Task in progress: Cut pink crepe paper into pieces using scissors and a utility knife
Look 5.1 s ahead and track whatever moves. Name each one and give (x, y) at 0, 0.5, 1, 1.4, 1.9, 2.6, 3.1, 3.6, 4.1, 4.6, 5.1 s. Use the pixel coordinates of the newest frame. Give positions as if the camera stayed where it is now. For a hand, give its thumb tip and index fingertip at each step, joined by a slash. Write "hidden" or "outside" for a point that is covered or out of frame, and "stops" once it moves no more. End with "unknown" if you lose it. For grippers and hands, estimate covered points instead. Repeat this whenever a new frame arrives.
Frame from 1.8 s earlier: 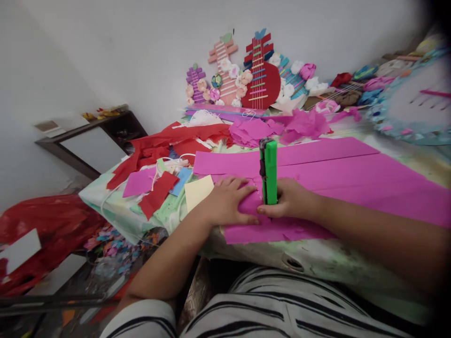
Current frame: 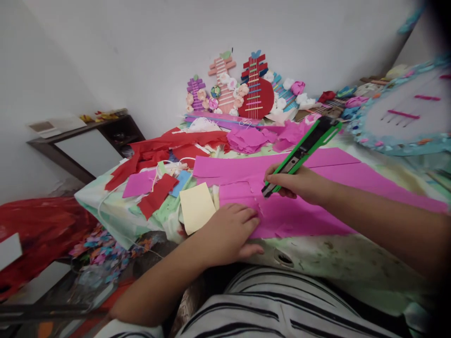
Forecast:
green utility knife: (302, 155) (291, 177) (294, 177) (296, 177) (293, 180) (288, 180) (284, 182) (281, 182) (278, 186) (290, 176) (289, 179)
left hand: (264, 252)/(262, 222) (259, 242)/(263, 228) (262, 249)/(264, 224) (263, 250)/(263, 222) (263, 251)/(263, 224) (256, 244)/(262, 229) (254, 242)/(257, 232) (260, 248)/(264, 226) (260, 248)/(263, 228) (256, 239)/(262, 229) (257, 240)/(261, 233)
right hand: (267, 179)/(267, 183) (261, 194)/(263, 198) (264, 197)/(265, 202) (265, 196)/(267, 202) (262, 199)/(272, 207) (257, 205)/(273, 207) (255, 206)/(274, 211) (257, 209)/(272, 213) (256, 213)/(276, 217) (264, 198)/(282, 209) (260, 203)/(277, 210)

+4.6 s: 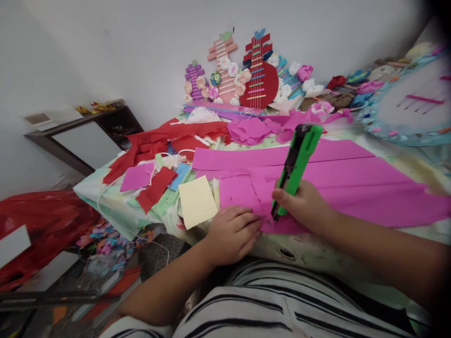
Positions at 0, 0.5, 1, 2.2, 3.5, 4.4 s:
green utility knife: (295, 169) (294, 172) (282, 180) (317, 154) (339, 123) (297, 142)
large pink crepe paper sheet: (337, 185) (337, 185) (337, 185) (347, 178) (326, 195) (315, 200)
small pink crepe paper piece: hidden hidden hidden (242, 191) (242, 162) (239, 162)
left hand: (258, 234)/(263, 224) (258, 235)/(263, 228) (257, 234)/(262, 229) (248, 197)/(252, 198) (250, 145)/(249, 151) (251, 144)/(251, 148)
right hand: (267, 192)/(285, 203) (262, 197)/(280, 205) (257, 208)/(279, 212) (281, 164)/(289, 183) (284, 143)/(294, 152) (268, 154)/(276, 161)

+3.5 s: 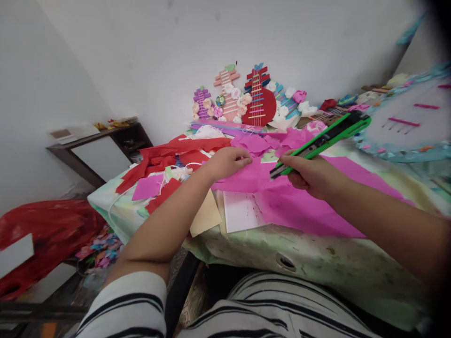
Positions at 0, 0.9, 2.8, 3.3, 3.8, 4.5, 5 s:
green utility knife: (321, 145) (291, 159) (318, 182) stops
gold-handled scissors: hidden hidden hidden hidden (354, 193) (271, 194) (288, 173)
large pink crepe paper sheet: (321, 207) (310, 211) (319, 208) stops
small pink crepe paper piece: (243, 175) (240, 175) (244, 178) (242, 173) (234, 169) stops
left hand: (250, 161)/(249, 165) (251, 159)/(251, 163) (249, 163)/(249, 166) (247, 155)/(247, 160) (243, 141)/(241, 145) (232, 140)/(232, 144) (233, 139)/(233, 143)
right hand: (279, 160)/(288, 167) (267, 168)/(274, 175) unknown

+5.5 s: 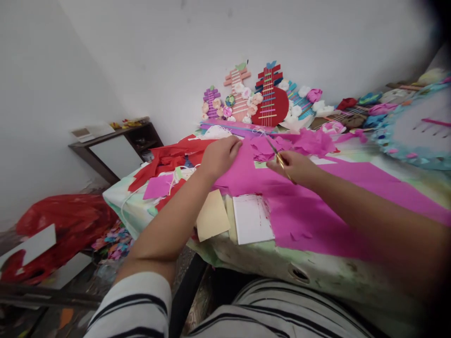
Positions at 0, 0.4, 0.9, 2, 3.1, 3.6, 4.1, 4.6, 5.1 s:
gold-handled scissors: (279, 159) (287, 190) (288, 187) (264, 162) (271, 162) (271, 156) (276, 146) (286, 182) (283, 182)
small pink crepe paper piece: (243, 171) (250, 185) (244, 170) (241, 173) (248, 176) (246, 172) (249, 167) (246, 172) (248, 173)
left hand: (240, 145)/(238, 149) (246, 177)/(243, 174) (244, 140)/(242, 145) (250, 147)/(246, 155) unknown
right hand: (269, 162)/(283, 168) (295, 194)/(303, 189) (298, 191)/(305, 190) (254, 181)/(260, 176) (256, 175)/(260, 170) (254, 168)/(263, 166) (261, 157)/(273, 160) (282, 191)/(302, 189) (279, 192)/(297, 189)

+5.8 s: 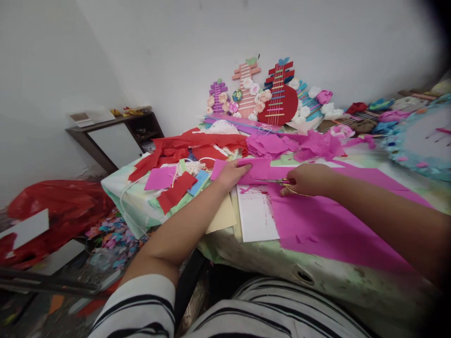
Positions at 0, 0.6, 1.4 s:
gold-handled scissors: (280, 182) (280, 180) (266, 183)
right hand: (281, 192)/(296, 189) (278, 189)/(296, 186) (264, 192)/(281, 185)

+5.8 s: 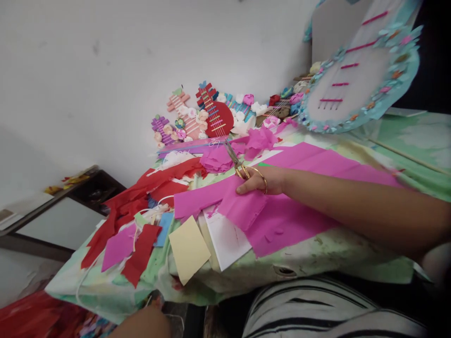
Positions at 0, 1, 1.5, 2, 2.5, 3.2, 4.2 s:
gold-handled scissors: (241, 168) (242, 171) (243, 161) (247, 162) (249, 171) (267, 155) (276, 148)
small pink crepe paper piece: (242, 204) (240, 206) (240, 197) (226, 185) (235, 185) (243, 193) (252, 200)
right hand: (239, 194)/(237, 192) (240, 193)/(245, 187) (235, 173)/(239, 179) (237, 182)/(246, 177) (241, 193)/(248, 193) (250, 174)/(253, 175) (250, 172)/(257, 166)

